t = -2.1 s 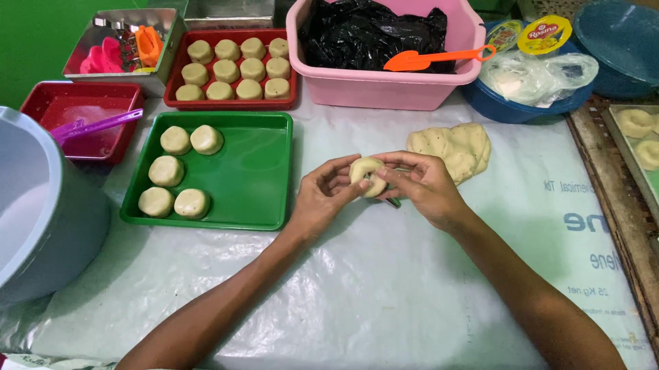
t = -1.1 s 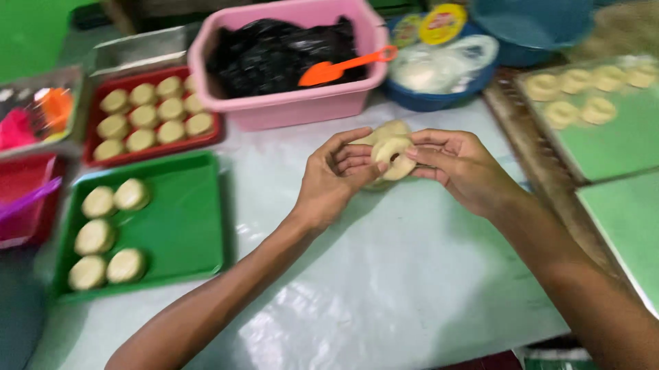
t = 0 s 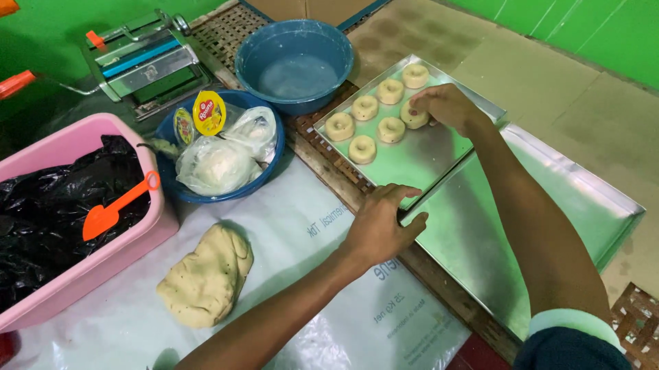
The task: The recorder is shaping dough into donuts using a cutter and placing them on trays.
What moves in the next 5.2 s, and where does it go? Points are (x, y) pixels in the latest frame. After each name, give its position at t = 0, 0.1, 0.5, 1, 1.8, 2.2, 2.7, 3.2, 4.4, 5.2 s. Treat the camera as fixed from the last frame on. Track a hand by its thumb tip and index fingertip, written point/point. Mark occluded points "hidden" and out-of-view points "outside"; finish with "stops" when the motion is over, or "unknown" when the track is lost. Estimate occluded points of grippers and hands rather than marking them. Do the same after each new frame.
ring-shaped dough donut: (414, 113) (411, 110) (408, 111) (405, 109) (392, 119) (392, 119) hidden hidden hidden hidden
left hand: (423, 214)/(418, 194) (422, 215)/(416, 195) (418, 212)/(414, 193) (421, 216)/(418, 197) (368, 278)/(368, 247) outside outside outside outside outside
right hand: (414, 103)/(410, 102) (412, 104)/(410, 98) (418, 116)/(412, 99) (404, 113)/(410, 96) (393, 102)/(390, 104) (294, 289)/(279, 277) outside outside outside outside

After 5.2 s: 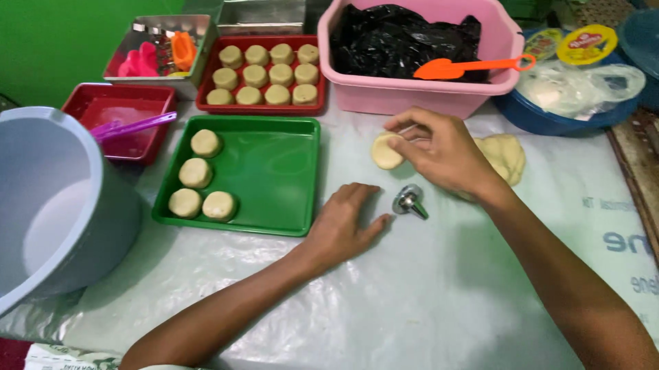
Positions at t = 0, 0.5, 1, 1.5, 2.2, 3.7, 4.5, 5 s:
round dough piece: (387, 151) (402, 172) (410, 195) stops
metal cone-shaped hole cutter: (409, 201) (409, 201) (414, 212) (400, 193) (400, 187) (414, 173) (414, 173) (409, 175)
left hand: (384, 220)/(379, 191) (408, 216)/(403, 203) (402, 202)/(410, 208) (390, 194)/(401, 188) (400, 204)/(390, 171) (386, 187)/(405, 166) (390, 191)/(404, 187) (392, 198)/(396, 200)
right hand: (391, 143)/(387, 126) (408, 166)/(405, 153) (430, 175)/(416, 171) (421, 200)/(420, 187) (423, 191)/(426, 192) (419, 162)/(413, 154) (421, 168)/(415, 154) (417, 166)/(408, 154)

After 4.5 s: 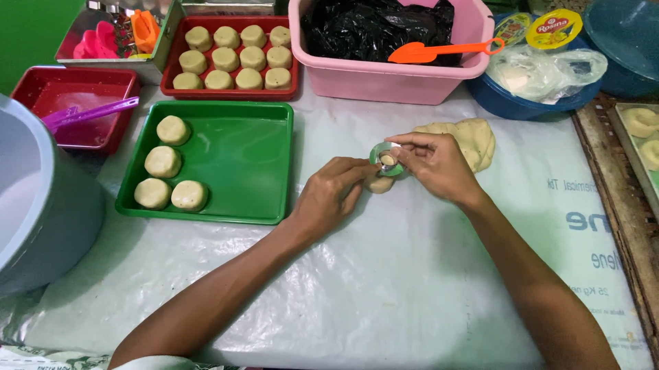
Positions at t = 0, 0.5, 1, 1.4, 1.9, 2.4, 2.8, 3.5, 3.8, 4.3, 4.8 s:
metal cone-shaped hole cutter: (387, 159) (382, 161) (383, 161) (382, 164) (383, 164) (382, 162) (383, 162) (381, 160) (382, 161) (400, 142) (403, 143)
left hand: (362, 177)/(376, 172) (364, 184)/(368, 186) (363, 185)/(369, 184) (363, 188)/(368, 186) (362, 188)/(370, 185) (356, 187)/(356, 159) (372, 194)/(365, 161) (372, 191)/(365, 162) (374, 191)/(365, 163) (377, 196)/(377, 172) (389, 193)/(379, 176)
right hand: (393, 153)/(387, 139) (388, 151)/(379, 139) (385, 153)/(377, 142) (385, 155)/(376, 145) (386, 156)/(377, 145) (387, 157)/(380, 153) (387, 157)/(381, 160) (387, 153)/(384, 160) (385, 156)/(380, 159) (407, 134)/(402, 140) (410, 132)/(404, 137)

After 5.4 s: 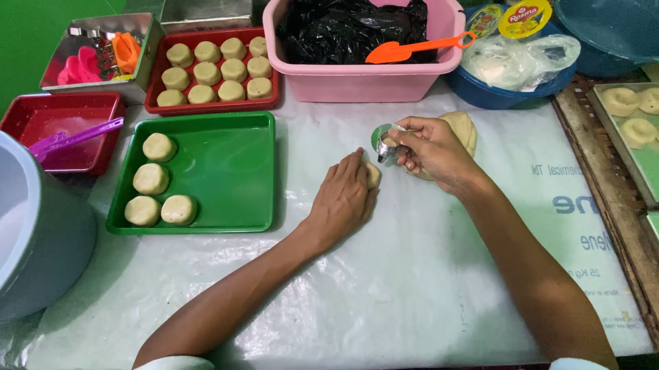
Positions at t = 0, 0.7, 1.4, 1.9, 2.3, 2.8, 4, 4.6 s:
round dough piece: (372, 176) (371, 177) (368, 175) (378, 168) (444, 137) outside outside outside
metal cone-shaped hole cutter: (387, 142) (411, 183) (348, 201) stops
left hand: (375, 191)/(362, 167) (374, 188)/(363, 174) (360, 176)/(357, 168) (365, 175)/(365, 144) (426, 145)/(422, 120) (602, 185)/(609, 159) outside outside
right hand: (392, 133)/(388, 136) (410, 176)/(408, 183) (396, 193)/(398, 193) (388, 174)/(385, 165) (434, 132)/(437, 130) outside outside outside

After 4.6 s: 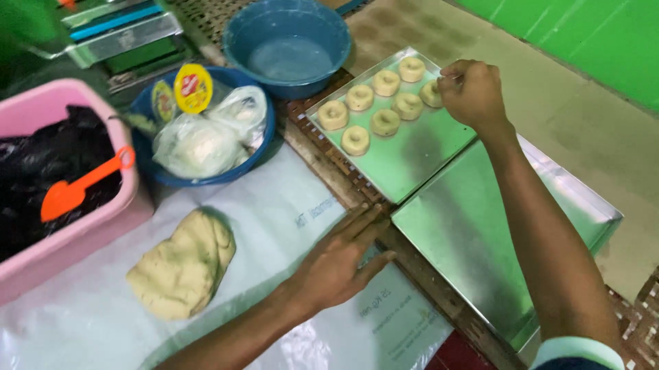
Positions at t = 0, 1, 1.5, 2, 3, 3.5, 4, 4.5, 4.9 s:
left hand: (391, 258)/(388, 222) outside outside outside outside outside outside outside outside
right hand: (446, 81)/(444, 75) outside outside outside outside outside outside outside outside

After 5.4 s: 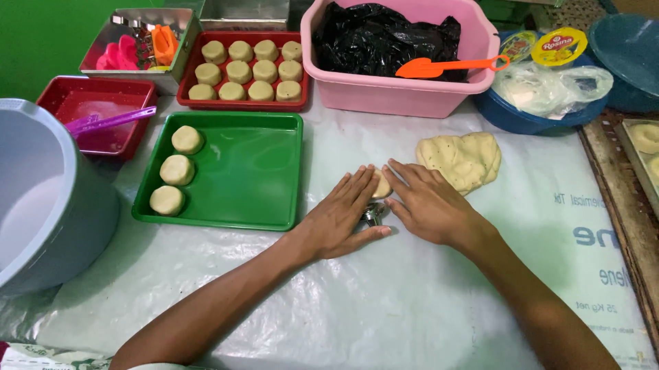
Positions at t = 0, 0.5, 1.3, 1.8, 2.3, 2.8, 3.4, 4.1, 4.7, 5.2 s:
metal cone-shaped hole cutter: (374, 212) (377, 214) (388, 161) (365, 171) (374, 183) (380, 180) (388, 166) stops
left hand: (389, 235)/(378, 178) (377, 201)/(370, 163) (373, 199)/(366, 161) (362, 192)/(349, 145) (371, 198)/(370, 156) (365, 189)/(360, 152) (365, 193)/(376, 160) (370, 205)/(377, 168) (371, 207)/(379, 176) (367, 208)/(379, 179)
right hand: (393, 202)/(384, 176) (381, 231)/(378, 217) (397, 167)/(395, 158) (377, 185)/(373, 172) (389, 175)/(385, 166) (394, 182)/(378, 172) (400, 168)/(397, 160) (394, 174)/(392, 150) (392, 175)/(392, 151) (392, 182)/(391, 152)

